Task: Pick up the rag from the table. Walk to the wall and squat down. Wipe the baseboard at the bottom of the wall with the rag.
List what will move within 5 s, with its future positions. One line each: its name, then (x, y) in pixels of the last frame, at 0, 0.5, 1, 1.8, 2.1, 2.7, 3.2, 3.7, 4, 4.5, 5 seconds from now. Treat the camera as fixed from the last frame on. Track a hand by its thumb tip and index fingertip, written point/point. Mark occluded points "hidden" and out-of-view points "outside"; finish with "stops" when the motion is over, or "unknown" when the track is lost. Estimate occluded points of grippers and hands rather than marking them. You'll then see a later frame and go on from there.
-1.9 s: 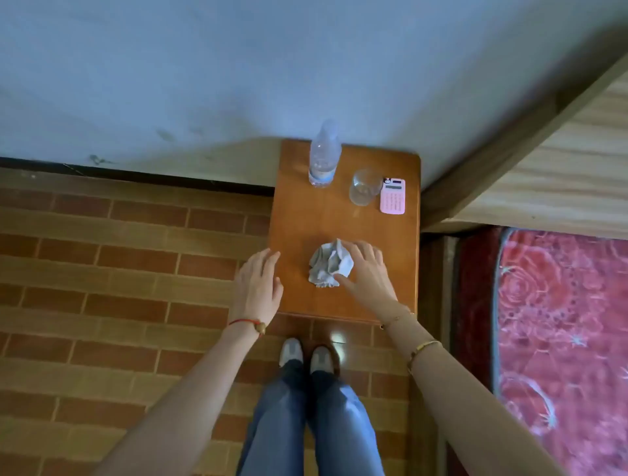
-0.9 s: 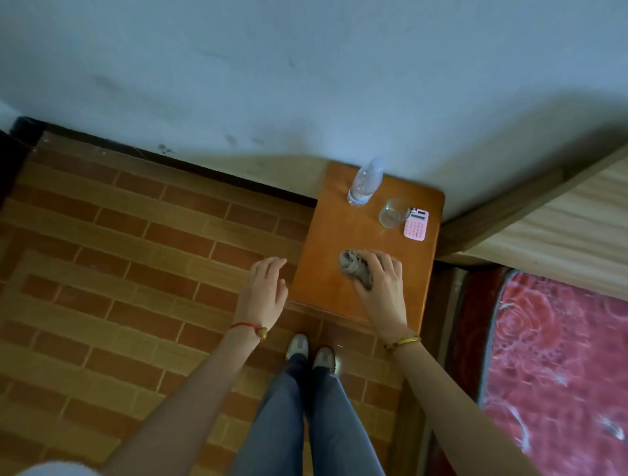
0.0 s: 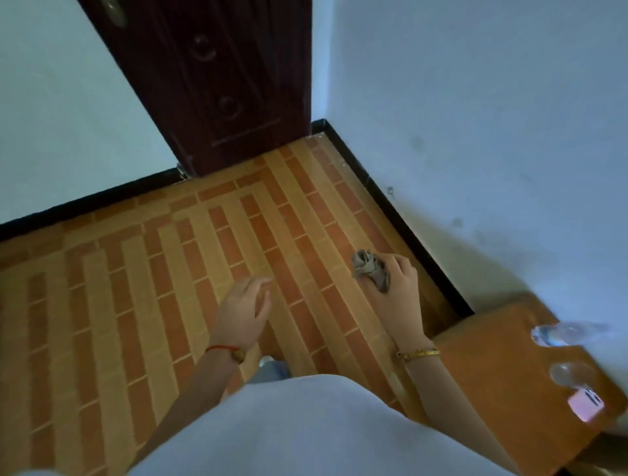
crumpled gray rag: (371, 269) (176, 215) (43, 146) outside outside outside outside outside (4, 231) (15, 240) (10, 238)
left hand: (266, 292)/(269, 281) (87, 294)/(90, 286) outside outside outside outside outside outside outside (2, 262)/(1, 257) (2, 263)/(1, 257)
right hand: (359, 274)/(372, 258) (163, 223)/(170, 206) (33, 151)/(33, 137) outside outside outside outside outside (1, 233)/(1, 227) (16, 242)/(13, 236) (11, 238)/(9, 234)

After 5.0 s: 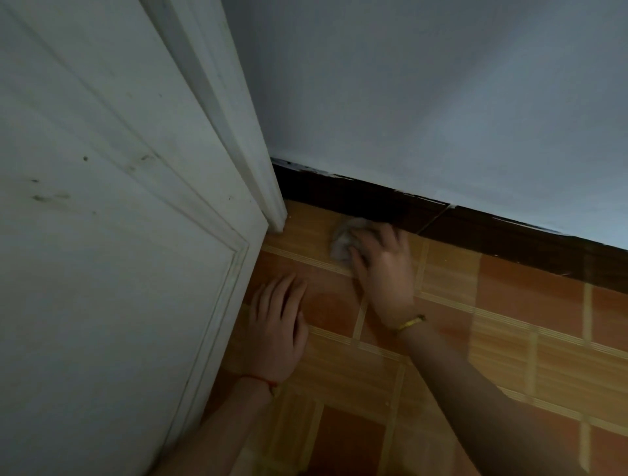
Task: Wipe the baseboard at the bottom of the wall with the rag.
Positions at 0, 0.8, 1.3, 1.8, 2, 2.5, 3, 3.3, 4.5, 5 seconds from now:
crumpled gray rag: (351, 241) (343, 212) (377, 214) (370, 215) (366, 212) (388, 210) (369, 211) (336, 210) (438, 226) (355, 221)
right hand: (357, 249)/(357, 232) (349, 206)/(363, 208) (382, 207)/(397, 210) (366, 208)/(386, 211) (363, 204)/(382, 210) (389, 203)/(406, 214) (367, 205)/(385, 213) (329, 206)/(348, 212) (438, 221)/(454, 231) (352, 221)/(368, 221)

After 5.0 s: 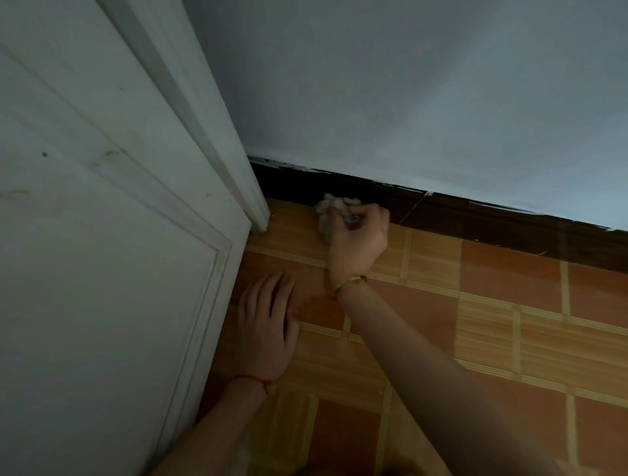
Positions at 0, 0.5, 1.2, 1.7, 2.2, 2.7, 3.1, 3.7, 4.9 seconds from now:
crumpled gray rag: (338, 214) (319, 216) (332, 219) (284, 212) (353, 226) (373, 217) (413, 216) (428, 218) (421, 221)
left hand: (288, 310)/(289, 280) (287, 310)/(288, 280) (288, 310)/(289, 280) (289, 309)/(284, 284) (288, 309)/(289, 279) (293, 300)/(287, 277) (311, 293)/(308, 264) stops
right hand: (335, 214)/(350, 213) (318, 227)/(326, 215) (327, 220)/(341, 214) (282, 224)/(292, 209) (354, 230)/(364, 219) (375, 215)/(388, 209) (412, 215)/(428, 209) (425, 218)/(441, 210) (418, 224)/(430, 221)

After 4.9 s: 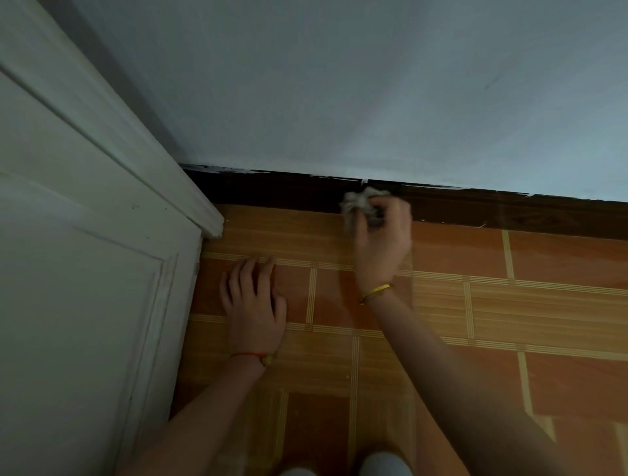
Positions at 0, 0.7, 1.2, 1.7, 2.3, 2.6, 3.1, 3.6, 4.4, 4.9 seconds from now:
crumpled gray rag: (364, 207) (363, 222) (350, 222) (303, 221) (372, 210) (444, 213) (420, 208) (439, 209) (415, 227) (397, 227)
left hand: (273, 290)/(267, 263) (272, 290)/(267, 262) (272, 290)/(266, 262) (272, 290)/(266, 262) (272, 292)/(267, 264) (309, 282)/(303, 257) (336, 284)/(330, 256) stops
right hand: (362, 211)/(372, 206) (362, 230)/(368, 220) (354, 231)/(358, 220) (312, 232)/(310, 213) (375, 215)/(382, 208) (450, 218)/(459, 210) (424, 213)/(431, 204) (441, 217)/(451, 207) (422, 239)/(426, 223) (401, 240)/(405, 223)

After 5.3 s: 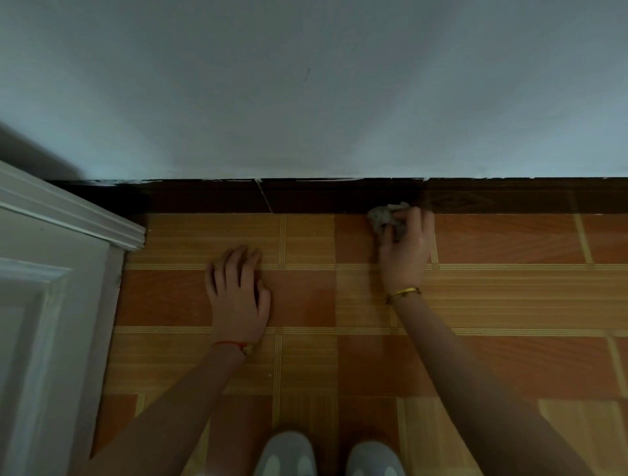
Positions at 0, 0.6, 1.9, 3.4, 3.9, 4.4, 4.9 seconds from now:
crumpled gray rag: (388, 220) (334, 220) (418, 200) (426, 220) (426, 219) (443, 220) (456, 203)
left hand: (258, 281)/(254, 255) (259, 282)/(253, 255) (321, 271)/(313, 244) stops
right hand: (391, 228)/(396, 216) (342, 232)/(342, 215) (423, 208)/(432, 197) (436, 232)/(440, 213) (439, 232)/(442, 212) (445, 226)/(456, 215) (459, 207)/(470, 200)

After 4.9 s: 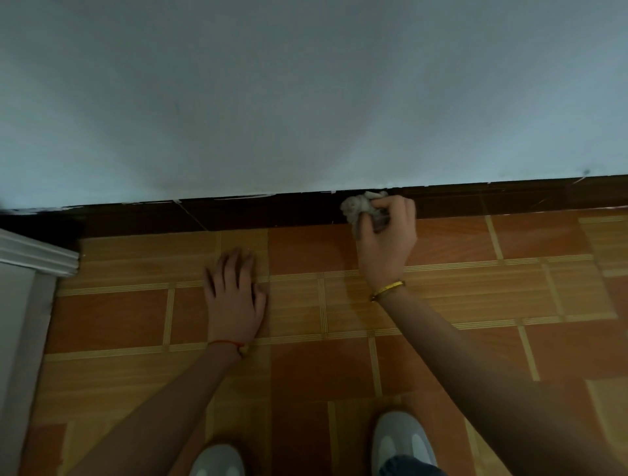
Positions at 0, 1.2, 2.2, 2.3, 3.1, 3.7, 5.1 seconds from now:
crumpled gray rag: (365, 211) (384, 209) (347, 228) (320, 230) (321, 233) (363, 227) (388, 225)
left hand: (255, 284)/(248, 258) (300, 281)/(294, 255) stops
right hand: (369, 215)/(375, 208) (390, 213)/(396, 205) (352, 236)/(355, 222) (329, 239)/(329, 224) (333, 242)/(327, 227) (367, 239)/(369, 224) (395, 234)/(395, 220)

